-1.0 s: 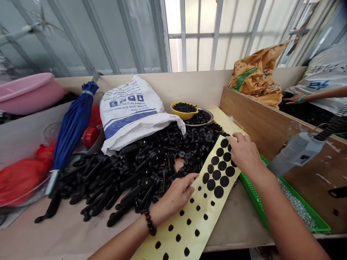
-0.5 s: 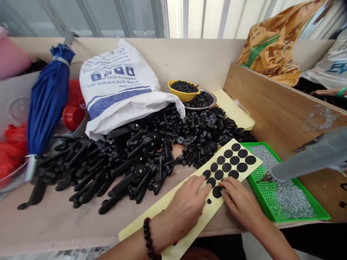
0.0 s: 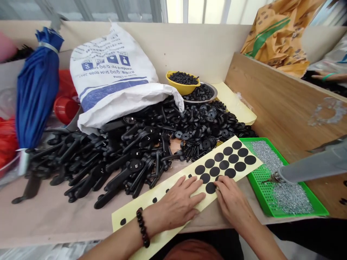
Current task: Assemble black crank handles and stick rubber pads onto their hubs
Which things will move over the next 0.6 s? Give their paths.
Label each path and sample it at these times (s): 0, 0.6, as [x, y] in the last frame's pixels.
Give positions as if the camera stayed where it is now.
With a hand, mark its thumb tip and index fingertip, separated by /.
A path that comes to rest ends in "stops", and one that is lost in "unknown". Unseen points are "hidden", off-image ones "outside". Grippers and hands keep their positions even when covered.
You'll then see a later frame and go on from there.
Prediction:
left hand: [200, 211]/[207, 197] [212, 209]/[211, 190]

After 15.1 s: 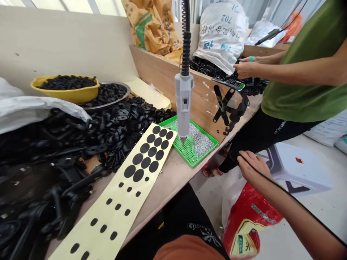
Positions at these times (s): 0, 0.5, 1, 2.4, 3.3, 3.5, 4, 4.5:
black rubber ring pad: hidden [211, 188] [139, 174] [148, 176] [126, 192] [131, 187] [129, 191] [129, 192]
black crank handle: hidden hidden hidden [53, 172] [120, 201] stops
right hand: [244, 160]/[240, 160] [207, 184]/[212, 187] [141, 173]/[145, 177] [150, 172]/[156, 178] [131, 184]/[138, 187] [134, 181]/[141, 185] [133, 184]/[141, 187] [134, 185]/[140, 189]

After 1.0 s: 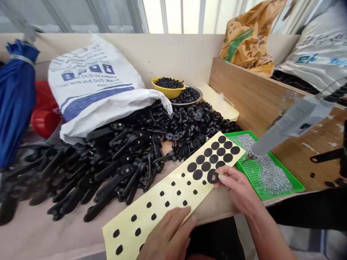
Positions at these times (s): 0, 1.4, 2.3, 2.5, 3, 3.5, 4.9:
black rubber ring pad: [213, 176] [214, 181] [198, 186] [201, 183] [197, 185] stops
black crank handle: hidden [154, 143] [187, 189] [188, 188] [188, 188] [188, 189] [188, 191]
right hand: [217, 178]/[218, 182] [219, 179]/[220, 187] [205, 182]/[208, 188] [206, 180]/[209, 187] [203, 182]/[206, 188] [202, 183]/[206, 189] [200, 185]/[203, 192]

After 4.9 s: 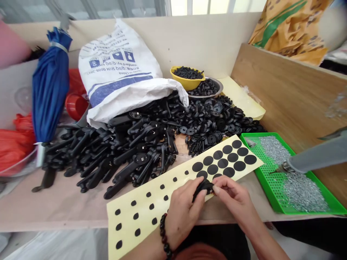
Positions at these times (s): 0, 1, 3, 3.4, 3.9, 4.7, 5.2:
left hand: [204, 191]/[206, 179] [202, 194]/[205, 186] [49, 238]/[40, 232] outside outside [107, 230]/[110, 216] [59, 239]/[61, 242]

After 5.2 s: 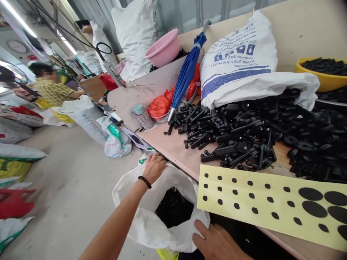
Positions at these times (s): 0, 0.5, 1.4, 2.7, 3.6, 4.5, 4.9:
open white woven sack: [162, 207] [164, 207] [164, 170] stops
black rubber ring pad: [314, 209] [314, 209] [314, 209] [306, 212] [308, 223] [343, 221] [327, 220]
black crank handle: hidden hidden hidden hidden [244, 148] [303, 207] [306, 210]
left hand: [166, 164]/[165, 166] [172, 161]/[168, 159] [182, 176]/[180, 181] [293, 217]/[304, 217] [245, 152]/[249, 139] [316, 223]/[311, 210] [305, 221]/[315, 213]
right hand: [208, 240]/[199, 239] [216, 239]/[211, 240] [301, 221]/[284, 221] [321, 215]/[317, 217] [320, 226]/[319, 231] outside outside

